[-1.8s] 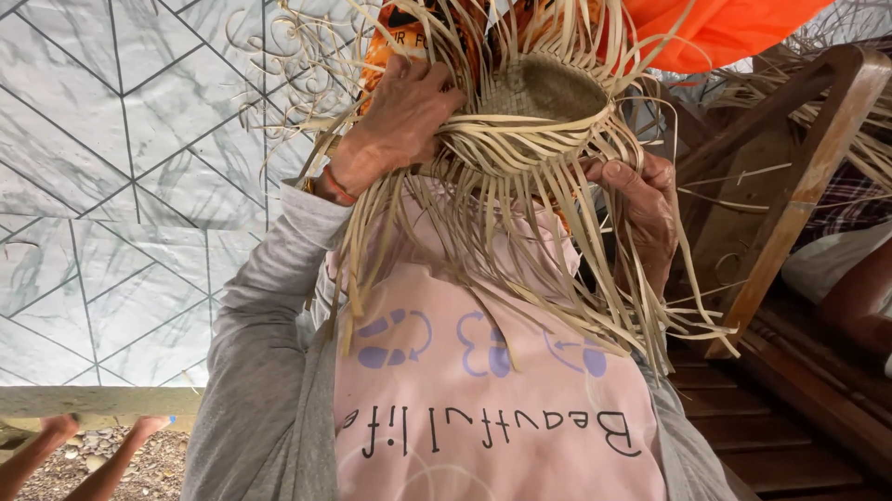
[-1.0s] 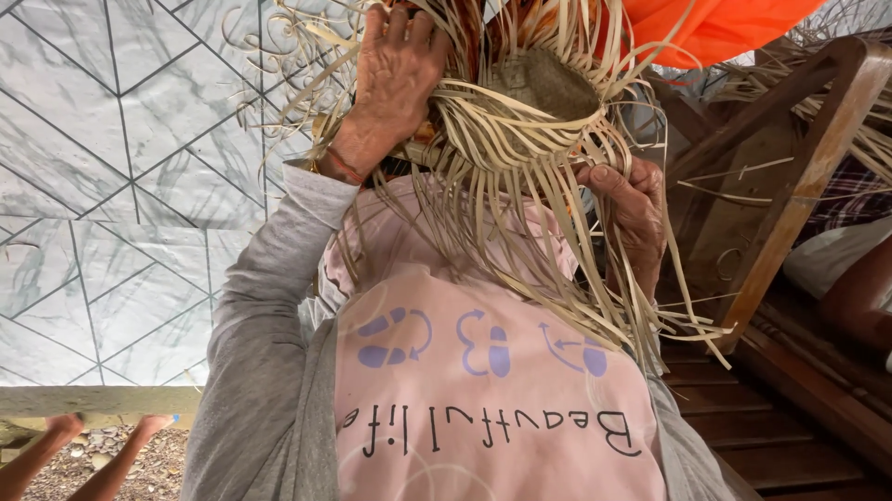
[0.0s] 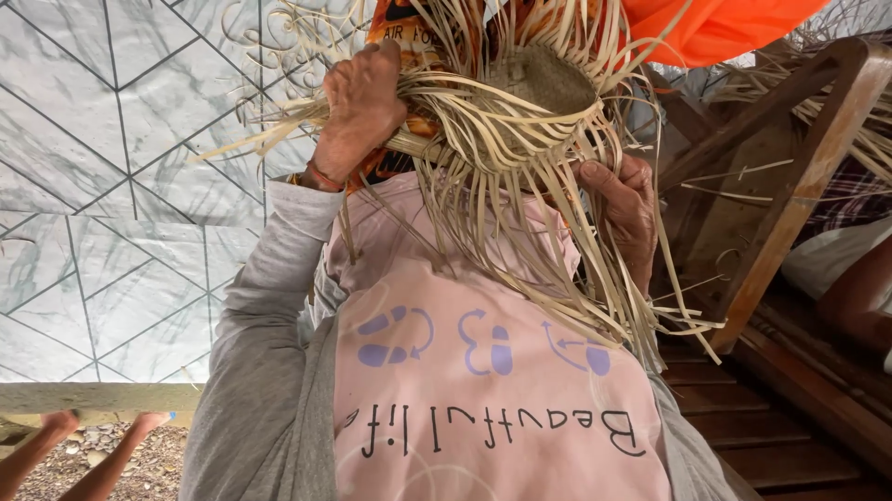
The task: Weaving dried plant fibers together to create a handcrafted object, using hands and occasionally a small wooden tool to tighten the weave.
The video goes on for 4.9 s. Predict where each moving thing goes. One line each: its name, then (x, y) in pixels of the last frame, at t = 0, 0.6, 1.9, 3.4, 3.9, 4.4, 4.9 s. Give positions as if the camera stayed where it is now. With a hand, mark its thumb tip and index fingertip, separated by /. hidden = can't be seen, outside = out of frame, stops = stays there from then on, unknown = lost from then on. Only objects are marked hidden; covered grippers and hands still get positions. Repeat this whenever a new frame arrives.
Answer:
partly woven straw piece with loose strands: (523, 111) (519, 107) (578, 85) (568, 75) (560, 72) (548, 80) (534, 68)
left hand: (375, 96)/(388, 74) (388, 86)/(395, 24) (449, 139)/(449, 106) (376, 97)/(404, 67) (314, 28)/outside (481, 77)/(435, 115) (482, 57)/(468, 93)
right hand: (581, 165)/(583, 180) (564, 169)/(558, 176) (633, 124)/(629, 124) (655, 115)/(676, 111) (643, 117)/(636, 123) (575, 126)/(564, 137) (525, 136)/(528, 116)

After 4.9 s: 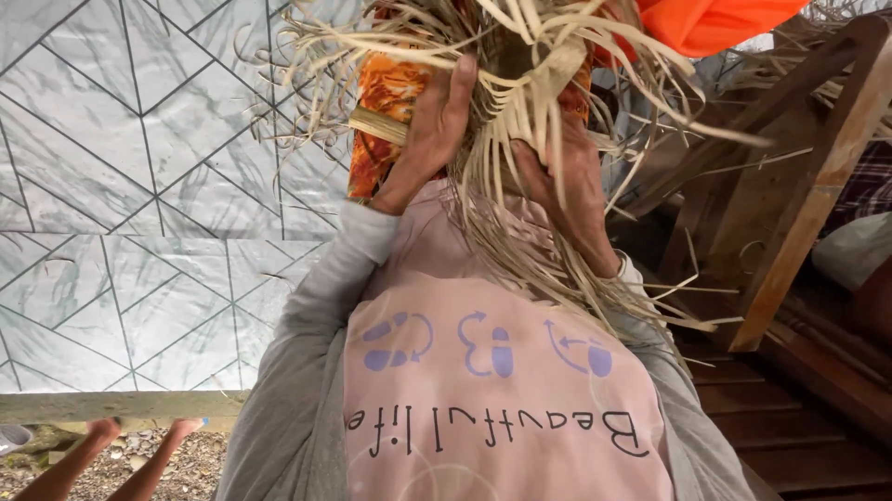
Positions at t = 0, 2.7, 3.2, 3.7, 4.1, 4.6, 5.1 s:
partly woven straw piece with loose strands: (523, 72) (525, 94) (532, 87) (523, 73) (514, 74) (522, 76) (525, 74)
left hand: (470, 66)/(460, 101) (525, 152)/(485, 163) (521, 138)/(483, 154) (489, 124)/(509, 117) (487, 138)/(495, 142) (495, 126)/(505, 125) (508, 129)/(516, 127)
right hand: (518, 141)/(520, 120) outside (559, 129)/(582, 99) (544, 118)/(542, 104) (526, 131)/(527, 107) (522, 135)/(531, 121) (511, 133)/(500, 119)

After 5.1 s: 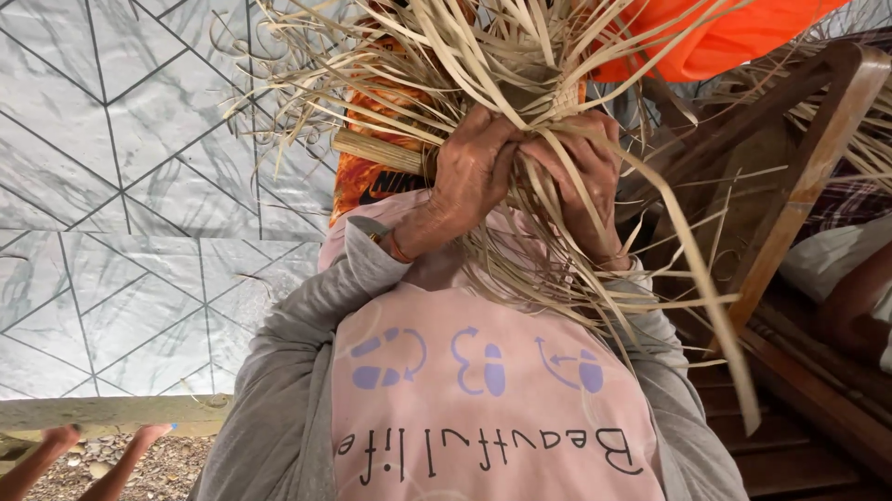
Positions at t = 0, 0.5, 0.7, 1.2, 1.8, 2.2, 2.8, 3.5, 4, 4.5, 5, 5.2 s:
left hand: (509, 144)/(518, 142) (520, 137)/(524, 142) (528, 140)/(526, 140) (529, 151)/(526, 143) (523, 130)/(539, 124) (530, 130)/(541, 113) (533, 147)/(548, 125) (534, 137)/(545, 128) (533, 139)/(537, 139) (539, 153)/(541, 139) (532, 147)/(543, 139) (534, 145)/(550, 144)
right hand: (520, 153)/(508, 138) (523, 166)/(518, 161) (527, 171)/(522, 156) (531, 133)/(529, 127) (539, 149)/(543, 149) (543, 168)/(546, 147) (546, 160)/(550, 141) (558, 145)/(561, 139) (561, 165)/(558, 151) (581, 240)/(554, 216) (553, 150)/(559, 138) (549, 147)/(556, 146)

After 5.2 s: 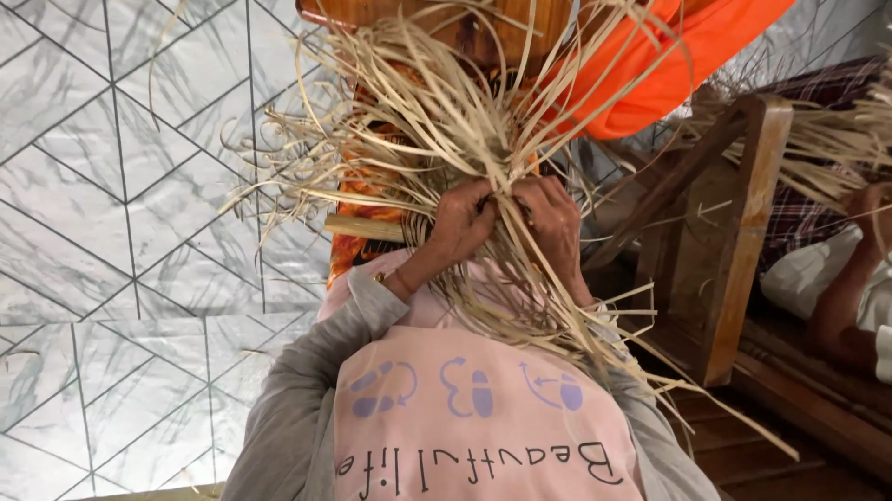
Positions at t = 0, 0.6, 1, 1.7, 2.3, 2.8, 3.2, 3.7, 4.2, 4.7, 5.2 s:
partly woven straw piece with loose strands: (491, 153) (491, 162) (491, 158) (484, 159) (479, 155) (478, 156) (476, 175) (467, 175) (467, 169) stops
flat wooden weaving tool: (381, 230) (381, 230) (381, 230) (381, 230) (381, 230) (381, 230) (381, 230) (396, 224) (316, 229) (430, 248) (483, 217)
left hand: (494, 199)/(507, 197) (502, 190)/(502, 203) (493, 179)/(497, 208) (483, 205)/(491, 204) (456, 189)/(464, 184) (480, 198)/(479, 199) (432, 204)/(437, 205) (374, 240)/(379, 228) (265, 247)/(261, 237) (399, 248)/(394, 243) (491, 121)/(492, 66)
right hand: (499, 199)/(506, 197) (562, 276)/(564, 272) (520, 221)/(531, 193) (498, 211)/(492, 196) (497, 204)/(489, 187) (494, 203)/(494, 177) (508, 206)/(505, 194) (523, 218)/(519, 214) (514, 216)/(510, 210) (463, 261)/(477, 220) (539, 238)/(541, 218)

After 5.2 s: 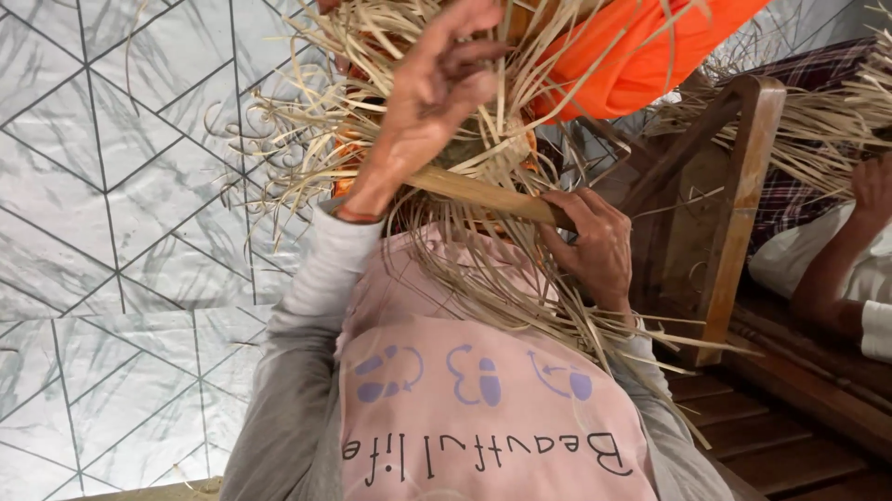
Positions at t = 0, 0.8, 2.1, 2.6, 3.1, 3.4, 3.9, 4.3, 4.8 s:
partly woven straw piece with loose strands: (481, 136) (504, 138) (501, 129) (505, 139) (521, 137) (515, 135) (518, 140) (514, 142) (504, 140)
flat wooden weaving tool: (485, 196) (523, 192) (577, 183) (703, 131) (623, 121) (639, 78) (742, 92) (793, 106) (832, 181)
left hand: (498, 92)/(501, 31) (469, 145)/(507, 149) (520, 92)/(525, 98) (532, 126)/(537, 133) (550, 159)/(550, 164) (540, 157)/(542, 160) (556, 167)/(539, 186) (550, 184)/(535, 200) (512, 184)/(503, 199)
right hand: (541, 217)/(544, 195) (565, 218)/(564, 194) (589, 214)/(590, 199) (619, 192)/(613, 198) (558, 137)/(566, 145) (563, 108)/(576, 146) (675, 92)/(648, 132) (752, 96)/(719, 119) (842, 154)/(807, 169)

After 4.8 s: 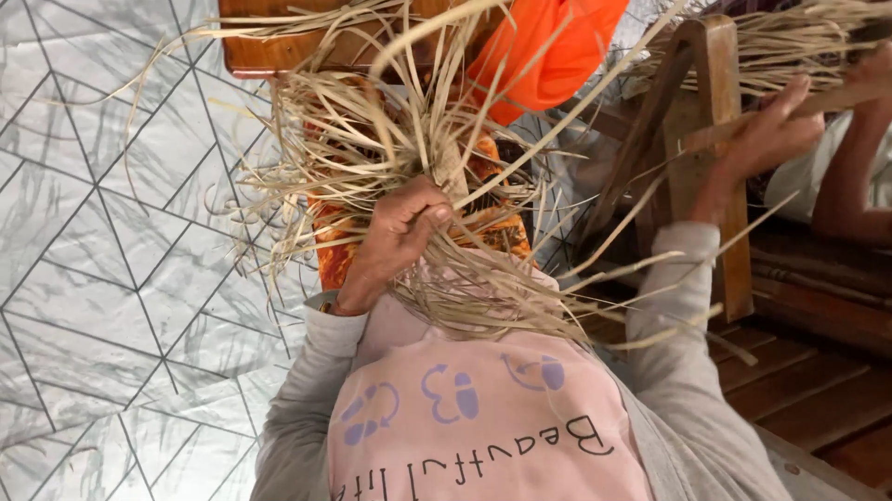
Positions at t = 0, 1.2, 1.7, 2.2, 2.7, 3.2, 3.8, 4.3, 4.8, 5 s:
flat wooden weaving tool: (787, 111) (501, 165) hidden hidden hidden hidden hidden hidden hidden hidden
left hand: (451, 208)/(451, 222) (425, 169)/(431, 172) (421, 181)/(429, 184) (427, 185)/(427, 197) (425, 188)/(425, 196) (434, 196)/(437, 200) (444, 198)/(446, 201) (446, 198)/(443, 203) (457, 201)/(451, 202) (463, 206)/(459, 203)
right hand: (797, 79)/(769, 102) (522, 192)/(522, 194) (464, 167)/(455, 168) (443, 122)/(436, 106) (475, 160)/(468, 157) (431, 196)/(423, 182) (455, 230)/(449, 228) (474, 227)/(459, 225) (445, 201)/(450, 207) (450, 203)/(448, 199)

